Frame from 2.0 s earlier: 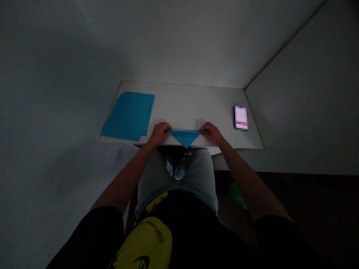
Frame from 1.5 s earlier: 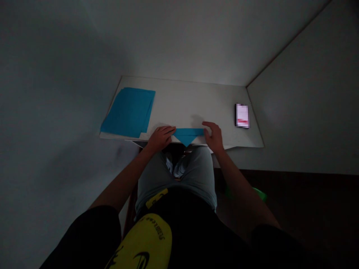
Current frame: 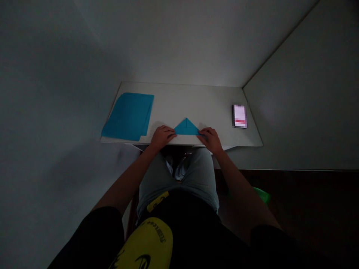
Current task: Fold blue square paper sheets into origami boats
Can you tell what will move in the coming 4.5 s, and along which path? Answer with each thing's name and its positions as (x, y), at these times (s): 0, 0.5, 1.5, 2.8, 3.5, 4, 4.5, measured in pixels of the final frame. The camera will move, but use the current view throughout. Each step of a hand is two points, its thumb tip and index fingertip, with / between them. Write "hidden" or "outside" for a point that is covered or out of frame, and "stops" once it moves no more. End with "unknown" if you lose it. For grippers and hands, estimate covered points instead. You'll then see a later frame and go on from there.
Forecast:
blue origami paper boat: (187, 128) (187, 127) (185, 117) (187, 99) (185, 101) (190, 99) (192, 102)
left hand: (176, 134)/(176, 134) (176, 132)/(180, 126) (179, 119)/(178, 113) (179, 97)/(177, 98) (181, 100)/(179, 99) (188, 109)/(187, 105) (193, 105)/(190, 101)
right hand: (197, 136)/(197, 133) (196, 134)/(198, 129) (191, 123)/(191, 114) (193, 96)/(196, 97) (189, 102)/(189, 100) (188, 99)/(189, 96) (189, 100)/(188, 95)

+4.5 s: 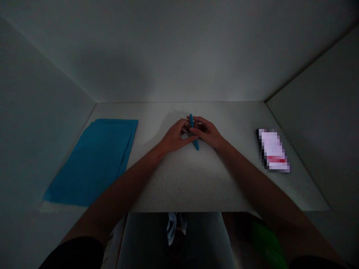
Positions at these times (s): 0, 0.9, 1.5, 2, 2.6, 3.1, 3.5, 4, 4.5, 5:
blue origami paper boat: (194, 131) (191, 129) (192, 126) (190, 119) (191, 122) (192, 111) (190, 115) (189, 117) (185, 107) (213, 110)
left hand: (196, 137)/(190, 129) (194, 136)/(188, 125) (189, 130)/(186, 121) (183, 120)/(184, 116) (188, 119)/(188, 121) (176, 109)/(177, 112) (186, 117)/(182, 112) (174, 107)/(175, 120) (167, 104)/(173, 110) (196, 102)/(193, 107)
right hand: (189, 130)/(187, 120) (190, 127)/(188, 114) (193, 123)/(191, 111) (199, 118)/(195, 117) (196, 119)/(198, 121) (209, 111)/(210, 114) (204, 114)/(207, 113) (204, 113)/(206, 125) (222, 110)/(208, 119) (174, 145)/(182, 148)

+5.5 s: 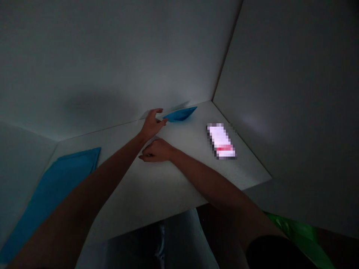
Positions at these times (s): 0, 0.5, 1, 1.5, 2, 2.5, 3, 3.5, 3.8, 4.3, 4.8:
blue paper sheet: (52, 193) (52, 193) (52, 193) (54, 191) (128, 160) (145, 155) (151, 147) (145, 145) (150, 149) (153, 153) (152, 152)
left hand: (166, 119)/(163, 111) (78, 210)/(73, 184) (63, 258)/(77, 231) (36, 223)/(62, 206) (119, 125)/(117, 123) (124, 115)/(123, 119) (126, 143)/(126, 142) (120, 143)/(125, 139) (121, 143)/(127, 141) (126, 144)/(127, 139) (130, 145)/(133, 145)
right hand: (139, 157)/(149, 159) (142, 151)/(154, 153) (144, 146)/(154, 151) (143, 145)/(151, 148) (154, 128)/(151, 129) (147, 137)/(157, 137) (154, 129)/(154, 120) (154, 135)/(154, 130) (160, 132)/(161, 134) unknown

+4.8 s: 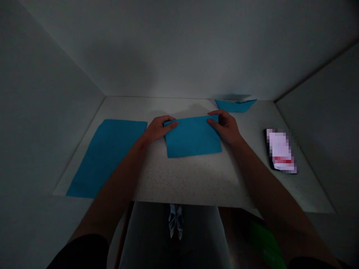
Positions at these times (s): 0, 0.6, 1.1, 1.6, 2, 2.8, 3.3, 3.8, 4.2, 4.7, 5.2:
blue paper sheet: (193, 137) (192, 136) (190, 137) (191, 139) (192, 139) (192, 137) (192, 137) (193, 135) (192, 135) (193, 132) (200, 123)
left hand: (178, 122)/(176, 123) (182, 130)/(179, 121) (182, 131)/(175, 120) (188, 133)/(188, 129) (186, 154)/(190, 138) (184, 151)/(191, 137) (181, 145)/(182, 134) (180, 135)/(180, 128) (182, 139)/(178, 128) (179, 135)/(179, 127) (175, 128)/(181, 112)
right hand: (207, 121)/(208, 115) (204, 122)/(206, 114) (196, 135)/(193, 131) (195, 135)/(193, 130) (194, 139)/(191, 132) (199, 148)/(196, 142) (201, 133)/(201, 132) (203, 128)/(205, 123) (200, 135)/(206, 128) (204, 126)/(209, 125) (213, 114)/(216, 116)

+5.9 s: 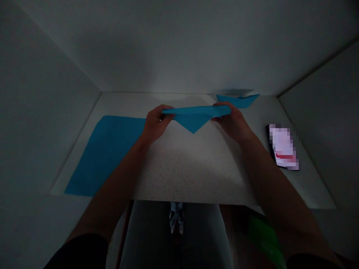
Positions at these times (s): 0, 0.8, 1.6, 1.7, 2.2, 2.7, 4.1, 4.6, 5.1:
blue paper sheet: (195, 117) (195, 112) (196, 122) (197, 123) (197, 125) (191, 121) (186, 125) (188, 125) (192, 124)
left hand: (175, 113)/(174, 113) (171, 112)/(171, 101) (171, 124)/(177, 117) (172, 124)/(177, 117) (176, 124)/(175, 121) (170, 120)/(167, 107) (172, 119)/(170, 110) (173, 120)/(172, 112) (172, 118)/(172, 115)
right hand: (226, 107)/(213, 107) (210, 116)/(211, 105) (210, 118)/(212, 107) (209, 119)/(212, 107) (208, 122)/(211, 108) (213, 121)/(212, 104) (209, 132)/(203, 116) (209, 123)/(209, 120) (214, 115)/(211, 116)

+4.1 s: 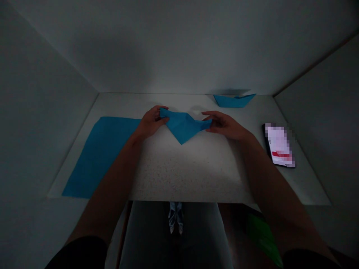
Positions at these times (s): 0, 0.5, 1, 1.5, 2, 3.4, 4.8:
blue paper sheet: (183, 126) (186, 125) (189, 124) (193, 117) (190, 109) (192, 123) (191, 131)
left hand: (170, 119)/(168, 110) (171, 120)/(170, 113) (169, 118)/(170, 116) (172, 119)/(171, 116) (174, 118)/(168, 114) (182, 133)/(179, 131) (180, 130)/(183, 127)
right hand: (206, 132)/(201, 116) (206, 123)/(206, 120) (211, 115)/(209, 116) (210, 118)/(213, 114) (210, 115)/(211, 111) (203, 119)/(201, 113) (198, 126)/(203, 126)

